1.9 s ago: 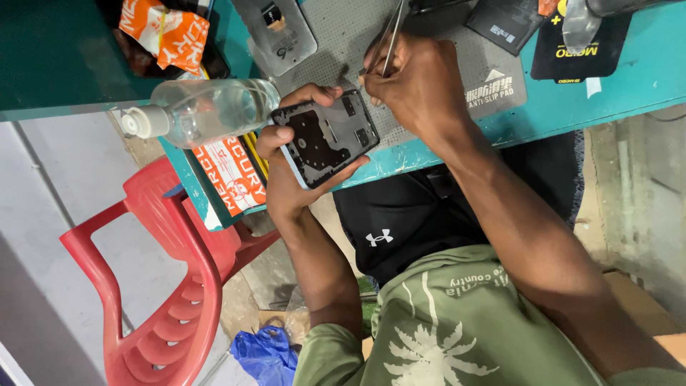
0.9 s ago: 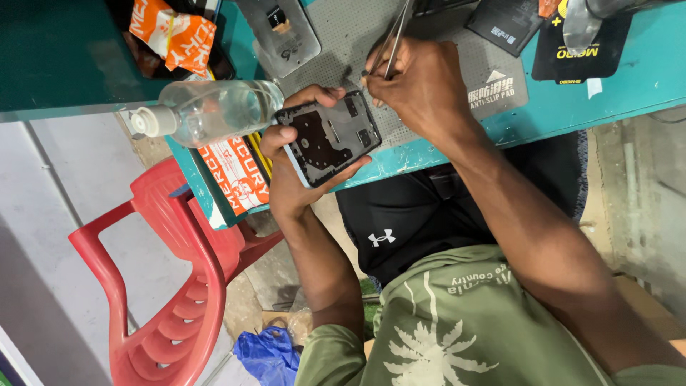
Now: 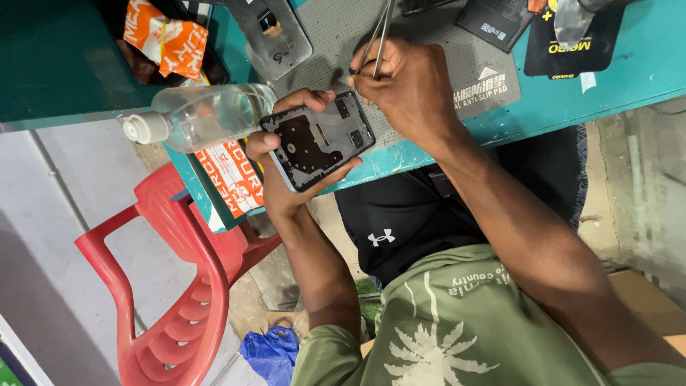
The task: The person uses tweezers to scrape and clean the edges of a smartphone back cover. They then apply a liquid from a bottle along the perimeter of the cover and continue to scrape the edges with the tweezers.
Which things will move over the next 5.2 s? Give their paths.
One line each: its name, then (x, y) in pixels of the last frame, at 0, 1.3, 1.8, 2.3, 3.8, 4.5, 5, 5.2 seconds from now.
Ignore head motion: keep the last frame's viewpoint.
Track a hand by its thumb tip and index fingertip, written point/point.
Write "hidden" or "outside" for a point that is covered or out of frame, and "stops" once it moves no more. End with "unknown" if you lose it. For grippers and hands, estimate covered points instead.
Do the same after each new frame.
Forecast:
left hand: (366, 163)/(284, 133) (367, 163)/(286, 127) (367, 163)/(286, 131) (364, 163)/(283, 128) (364, 159)/(282, 130) (367, 156)/(293, 121) (370, 157)/(299, 118) (371, 155)/(300, 114)

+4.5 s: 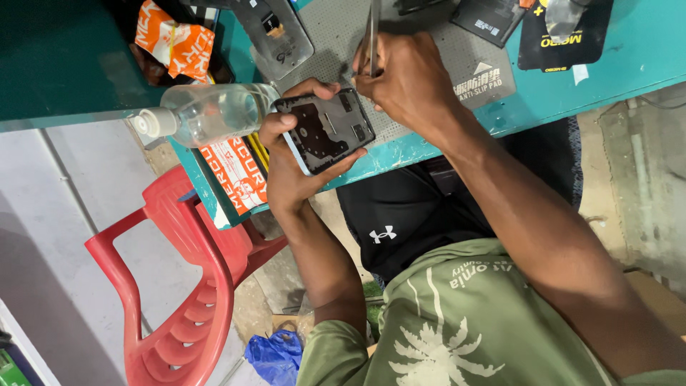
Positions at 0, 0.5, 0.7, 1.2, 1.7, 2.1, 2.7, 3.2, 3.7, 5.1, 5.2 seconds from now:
opened smartphone body with light blue edge: (324, 130) (327, 129) (328, 127) (331, 123) (329, 124) (330, 128) (331, 131) (331, 130) (326, 129) (303, 132) (303, 131)
metal tweezers: (372, 35) (369, 33) (370, 31) (377, 35) (380, 46) (378, 49) (396, 73) (398, 68) (426, 62) (463, 39) (458, 34)
left hand: (369, 151)/(295, 113) (371, 152)/(300, 110) (372, 150)/(302, 107) (373, 148)/(305, 104) (373, 150)/(304, 108) (373, 150)/(303, 111) (374, 151)/(301, 114) (374, 152)/(303, 115) (371, 150)/(294, 115) (351, 159)/(270, 126) (351, 158)/(269, 126)
right hand: (356, 76)/(360, 68) (357, 78)/(359, 70) (358, 75)/(358, 70) (361, 77)/(362, 71) (368, 95)/(369, 89) (369, 96)/(368, 90) (379, 124)/(380, 114) (382, 126)/(383, 125) (392, 118)/(395, 105) (402, 97)/(407, 78) (401, 87)/(404, 74)

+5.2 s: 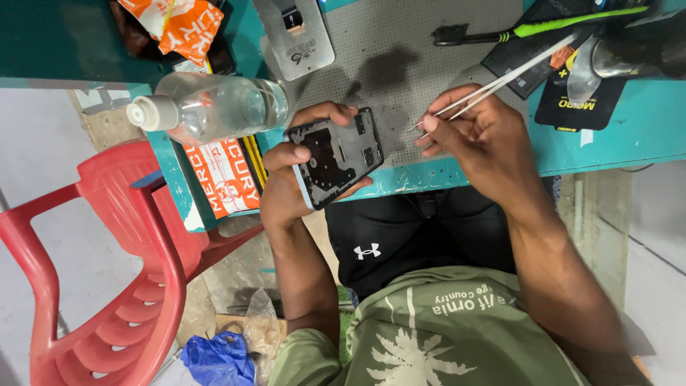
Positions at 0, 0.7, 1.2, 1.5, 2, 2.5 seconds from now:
opened smartphone body with light blue edge: (336, 155) (336, 157) (337, 152) (338, 151) (341, 153) (350, 154)
metal tweezers: (492, 87) (421, 63) (411, 58) (412, 58) (403, 60) (399, 66)
left hand: (373, 186)/(311, 150) (364, 182)/(329, 128) (352, 179)/(340, 122) (365, 179)/(327, 134) (374, 182)/(329, 147) (383, 183)/(331, 147)
right hand: (428, 123)/(432, 110) (376, 104)/(389, 86) (376, 101)/(389, 79) (377, 101)/(388, 80) (379, 100)/(386, 80) (378, 107)/(383, 92)

